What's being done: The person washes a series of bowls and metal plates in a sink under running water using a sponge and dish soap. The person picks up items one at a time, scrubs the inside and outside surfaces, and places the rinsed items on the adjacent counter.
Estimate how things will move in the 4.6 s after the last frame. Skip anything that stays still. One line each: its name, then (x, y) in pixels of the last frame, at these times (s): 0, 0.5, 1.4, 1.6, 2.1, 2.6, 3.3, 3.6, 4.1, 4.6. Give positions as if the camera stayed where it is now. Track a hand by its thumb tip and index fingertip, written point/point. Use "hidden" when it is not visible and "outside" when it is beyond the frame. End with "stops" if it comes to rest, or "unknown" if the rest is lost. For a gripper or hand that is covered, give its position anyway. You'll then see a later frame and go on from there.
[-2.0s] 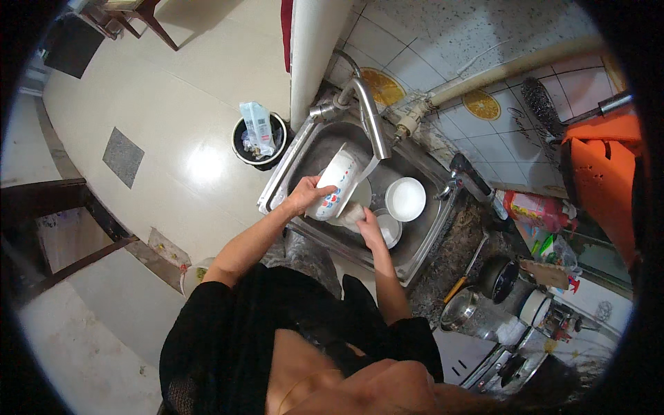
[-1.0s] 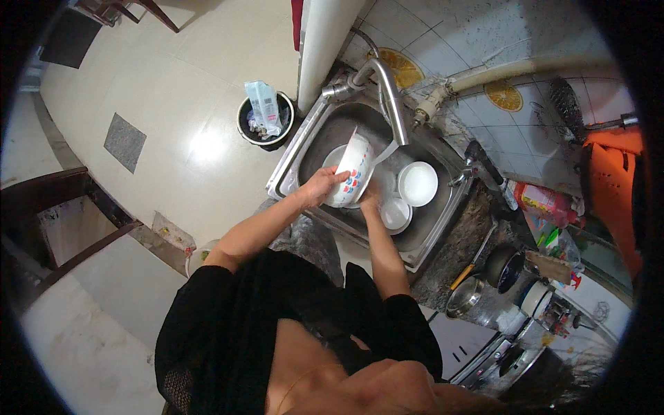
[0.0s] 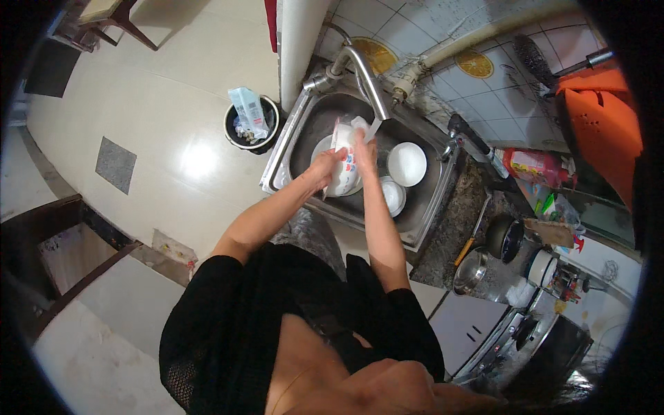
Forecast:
pink-rimmed patterned bowl: (343, 159) (342, 152) (364, 183) (387, 196) (427, 195) (466, 238) (472, 267) (470, 265) (476, 273) (476, 273)
dishcloth: (359, 127) (366, 172) (363, 212) (352, 171) hidden hidden hidden hidden hidden hidden
white bowl with blue motif: (407, 164) (407, 164) (407, 164) (407, 164) (407, 164) (407, 164) (407, 164) (407, 164) (407, 164) (372, 167)
left hand: (345, 149)/(352, 150) (324, 123)/(336, 129) (354, 215)/(365, 203) (361, 189)/(355, 178) (407, 187)/(411, 179) (425, 197)/(424, 192) (331, 164)/(327, 163) (306, 170)/(303, 162) (324, 174)/(323, 165) (332, 157)/(326, 158)
right hand: (356, 132)/(361, 129) (359, 178)/(369, 172) (374, 203)/(378, 199) (388, 208)/(415, 204) (403, 221)/(444, 201) (454, 267)/(455, 250) (459, 282)/(461, 273) (458, 281)/(459, 275) (407, 173)/(404, 177) (384, 182)/(395, 175)

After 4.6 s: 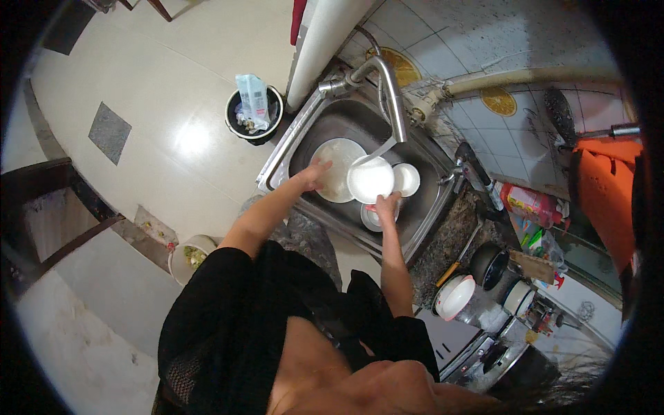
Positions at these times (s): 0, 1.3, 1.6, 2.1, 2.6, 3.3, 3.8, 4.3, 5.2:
white bowl with blue motif: (370, 179) (348, 168) (339, 154) (342, 165) (344, 161) (337, 150) (361, 175) (362, 182) (342, 166)
left hand: (331, 162)/(324, 161) (341, 165)/(332, 155) (345, 165)/(339, 140) (336, 155)/(326, 150) (336, 159)/(329, 151) (328, 151)/(325, 132) (348, 191)/(353, 192) (347, 192)/(342, 198) (321, 168)/(322, 156)
right hand: (380, 196)/(392, 190) (358, 188)/(353, 184) (330, 179)/(338, 173) (334, 175)/(340, 157) (330, 183)/(330, 170) (335, 190)/(336, 181) (339, 195)/(344, 184) (357, 174)/(346, 174) (347, 183)/(362, 169)

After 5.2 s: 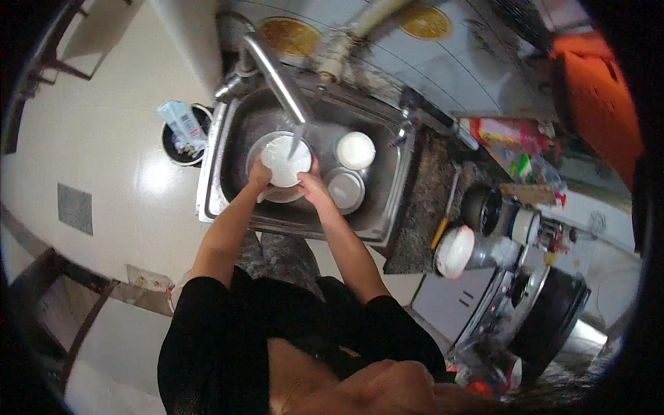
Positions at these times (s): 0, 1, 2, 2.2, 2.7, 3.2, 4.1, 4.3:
dishcloth: hidden hidden (264, 164) (256, 163) (249, 141) (246, 144) (239, 150) (239, 150)
white bowl with blue motif: (285, 161) (422, 214) (428, 213) stops
small metal plate: (344, 190) (344, 190) (344, 190) (342, 190) (346, 187) (280, 167) (290, 164) (288, 162)
left hand: (267, 168)/(265, 156) (283, 180)/(287, 165) (255, 170)/(256, 162) (253, 172)/(250, 163) (251, 158)/(245, 142) (264, 179)/(250, 151) (283, 161)/(281, 158) (280, 161)/(275, 159)
right hand: (298, 176)/(310, 154) (419, 232)/(422, 221) (356, 194)/(370, 185) (352, 193)/(367, 180) (355, 196)/(360, 179) (300, 168)/(299, 157) (286, 185)/(283, 180) (284, 182)/(282, 179)

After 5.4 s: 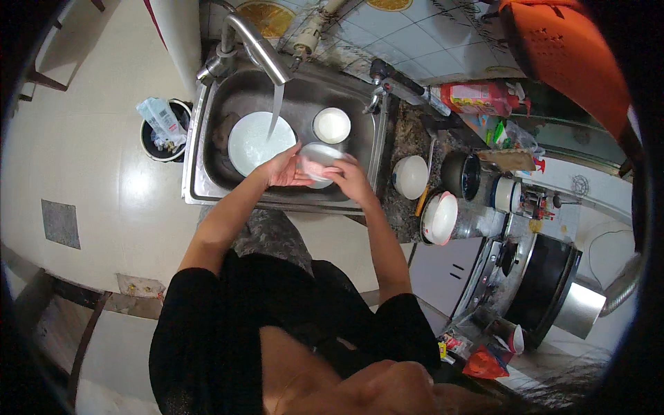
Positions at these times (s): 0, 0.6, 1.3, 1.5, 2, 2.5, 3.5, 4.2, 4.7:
small metal plate: (321, 162) (414, 174) stops
pale blue shallow dish: (317, 181) (317, 181) (318, 165) (317, 165) (292, 149) (259, 141) (281, 145) (262, 139) (305, 145)
left hand: (299, 146)/(313, 161) (259, 158)/(256, 154) (243, 161)/(242, 154) (251, 168)/(251, 162) (248, 147)/(241, 129) (253, 152)/(237, 136) (276, 154)/(278, 154) (256, 147)/(252, 142) (305, 160)/(302, 154)
right hand: (332, 174)/(335, 167) (410, 188)/(411, 190) (334, 167)/(348, 155) (332, 174)/(336, 169) (323, 152)/(324, 134) (282, 147)/(290, 136) (301, 143)/(305, 127) (285, 152)/(290, 139) (322, 156)/(331, 143)

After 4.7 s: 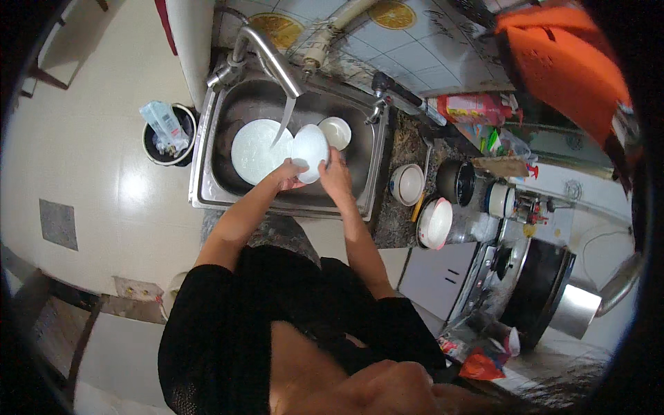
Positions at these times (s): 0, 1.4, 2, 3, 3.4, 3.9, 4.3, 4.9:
pale blue shallow dish: (309, 154) (411, 140) stops
small white ribbed bowl: (335, 133) (336, 135) (267, 148) (269, 149) (266, 155) (268, 159) (296, 163) (419, 187)
left hand: (308, 167)/(305, 161) (252, 162)/(250, 161) (264, 150)/(251, 148) (261, 147)/(260, 150) (258, 148)/(261, 154) (255, 137)/(264, 145) (259, 151)/(257, 149) (251, 163)/(252, 152)
right hand: (325, 164)/(334, 151) (343, 147)/(351, 140) (268, 159)/(269, 143) (271, 169)/(265, 165) (278, 166)/(272, 158) (274, 163)/(272, 160) (321, 164)/(306, 160) (415, 199)/(417, 195)

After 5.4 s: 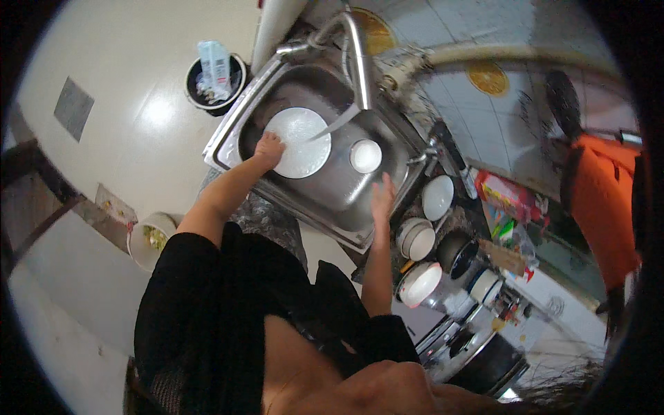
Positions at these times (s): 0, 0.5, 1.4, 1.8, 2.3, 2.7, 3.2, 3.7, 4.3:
small white bowl: (365, 157) (365, 157) (303, 142) (299, 146) (300, 141) (306, 153) (394, 207) (424, 244) (424, 247)
left hand: (277, 156)/(279, 148) (293, 155)/(291, 136) (290, 131)/(290, 136) (296, 134)/(295, 144) (292, 137)/(289, 136) (297, 140)/(290, 131) (270, 151)/(276, 139) (278, 148)/(278, 145) (284, 149)/(284, 143)
right hand: (374, 185)/(388, 174) (370, 170)/(368, 169) (285, 155)/(286, 151) (298, 165)/(296, 156) (300, 159)/(300, 156) (311, 153)/(315, 141) (397, 228)/(395, 222) (411, 251)/(413, 249) (351, 165)/(353, 161)

